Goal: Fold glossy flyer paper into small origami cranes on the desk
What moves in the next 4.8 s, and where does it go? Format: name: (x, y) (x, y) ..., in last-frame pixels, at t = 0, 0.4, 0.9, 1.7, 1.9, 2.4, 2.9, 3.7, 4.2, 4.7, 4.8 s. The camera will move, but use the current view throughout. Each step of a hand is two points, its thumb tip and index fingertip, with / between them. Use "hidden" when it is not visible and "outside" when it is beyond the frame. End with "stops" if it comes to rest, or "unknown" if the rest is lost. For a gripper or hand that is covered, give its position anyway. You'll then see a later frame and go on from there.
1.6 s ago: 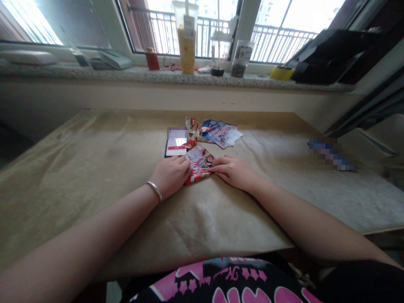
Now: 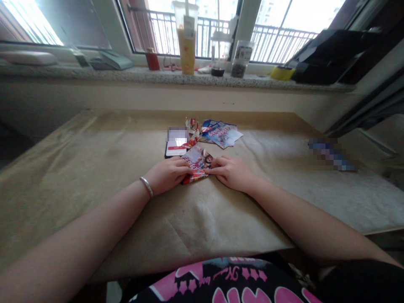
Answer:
left hand: (187, 172)/(193, 176) (186, 173)/(193, 176) (196, 179)/(198, 176) (198, 180)/(201, 176) (199, 181)/(204, 175) (201, 187)/(208, 174) stops
right hand: (214, 173)/(203, 172) (214, 172)/(203, 172) (215, 172)/(204, 172) (215, 172)/(212, 173) (216, 172)/(212, 173) (218, 172)/(214, 174) (218, 171)/(215, 173) (214, 177)/(212, 177) (219, 173)/(218, 175) (225, 171)/(221, 175) (226, 171)/(223, 175)

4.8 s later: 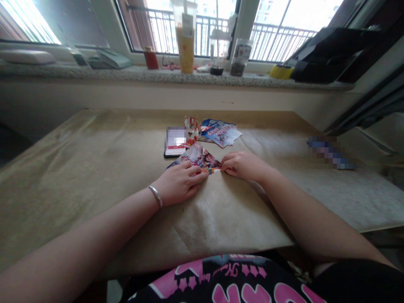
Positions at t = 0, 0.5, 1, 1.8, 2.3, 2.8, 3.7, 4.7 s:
left hand: (200, 186)/(209, 175) (200, 186)/(209, 176) (200, 185)/(208, 175) (202, 184)/(207, 175) (193, 182)/(204, 179) (186, 181)/(199, 184) (180, 181)/(188, 188) (171, 178)/(172, 189)
right hand: (225, 169)/(222, 174) (232, 167)/(229, 171) (234, 165)/(230, 167) (215, 173)/(210, 176) (217, 173)/(212, 176) (217, 173)/(214, 177) (217, 173)/(212, 177) (224, 170)/(220, 174)

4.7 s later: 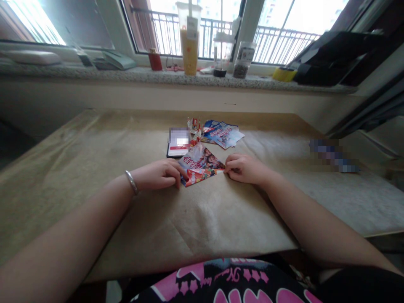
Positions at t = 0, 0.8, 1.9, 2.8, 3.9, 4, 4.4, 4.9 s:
partly folded colorful flyer paper: (200, 164) (208, 166) (210, 176) (208, 173) (218, 166) (218, 165) (220, 163) (221, 163)
left hand: (177, 179)/(178, 190) (195, 184)/(205, 181) (195, 175)/(201, 170) (198, 183)/(208, 180) (198, 178)/(204, 177) (198, 178)/(204, 178) (197, 180)/(207, 173) (198, 180)/(209, 172)
right hand: (230, 172)/(225, 176) (230, 166)/(223, 164) (229, 168)/(222, 170) (228, 175)/(225, 178) (222, 178)/(225, 180) (221, 173)/(225, 176) (223, 167)/(228, 170) (223, 165)/(230, 168)

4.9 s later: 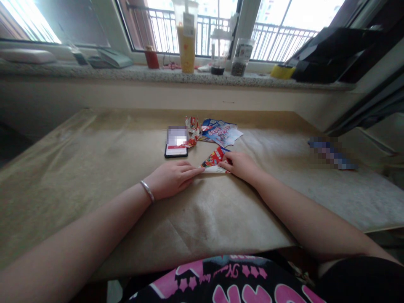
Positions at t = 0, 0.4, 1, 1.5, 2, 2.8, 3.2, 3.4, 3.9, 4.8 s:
right hand: (219, 163)/(226, 166) (220, 164)/(229, 168) (221, 164)/(230, 167) (222, 165)/(230, 167) (223, 165)/(231, 167) (211, 169)/(215, 167) stops

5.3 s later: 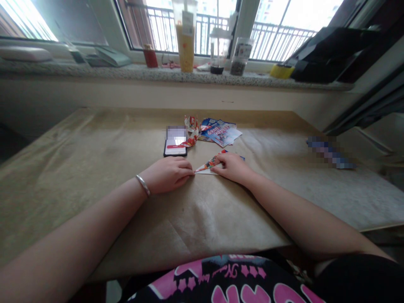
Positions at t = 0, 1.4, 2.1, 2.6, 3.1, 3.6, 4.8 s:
partly folded colorful flyer paper: (215, 165) (205, 164) (211, 160) (211, 156) (211, 158) (213, 159) (215, 158)
right hand: (212, 168)/(214, 168) (207, 170)/(204, 171) (205, 174)/(201, 174) (209, 172)/(207, 173) (212, 171)/(211, 173) (219, 170)/(217, 173) (234, 169)/(229, 173)

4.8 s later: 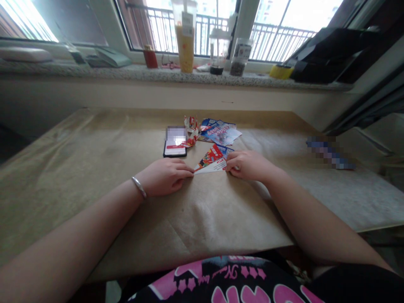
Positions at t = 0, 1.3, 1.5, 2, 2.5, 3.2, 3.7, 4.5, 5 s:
partly folded colorful flyer paper: (214, 159) (215, 159) (215, 159) (215, 159) (213, 159) (205, 168) (205, 169) (204, 170) (208, 170)
left hand: (183, 179)/(194, 178) (180, 181)/(192, 180) (179, 181)/(191, 180) (179, 181)/(190, 181) (185, 175)/(198, 170) (193, 189)/(205, 187) (197, 182)/(204, 180) (202, 180)/(198, 167) (200, 179)/(201, 159)
right hand: (232, 169)/(228, 173) (240, 169)/(236, 173) (240, 169)/(237, 173) (242, 169)/(238, 174) (224, 170)/(223, 163) (220, 164)/(211, 159) (217, 162)/(209, 158) (216, 159)/(211, 159) (221, 165)/(221, 167)

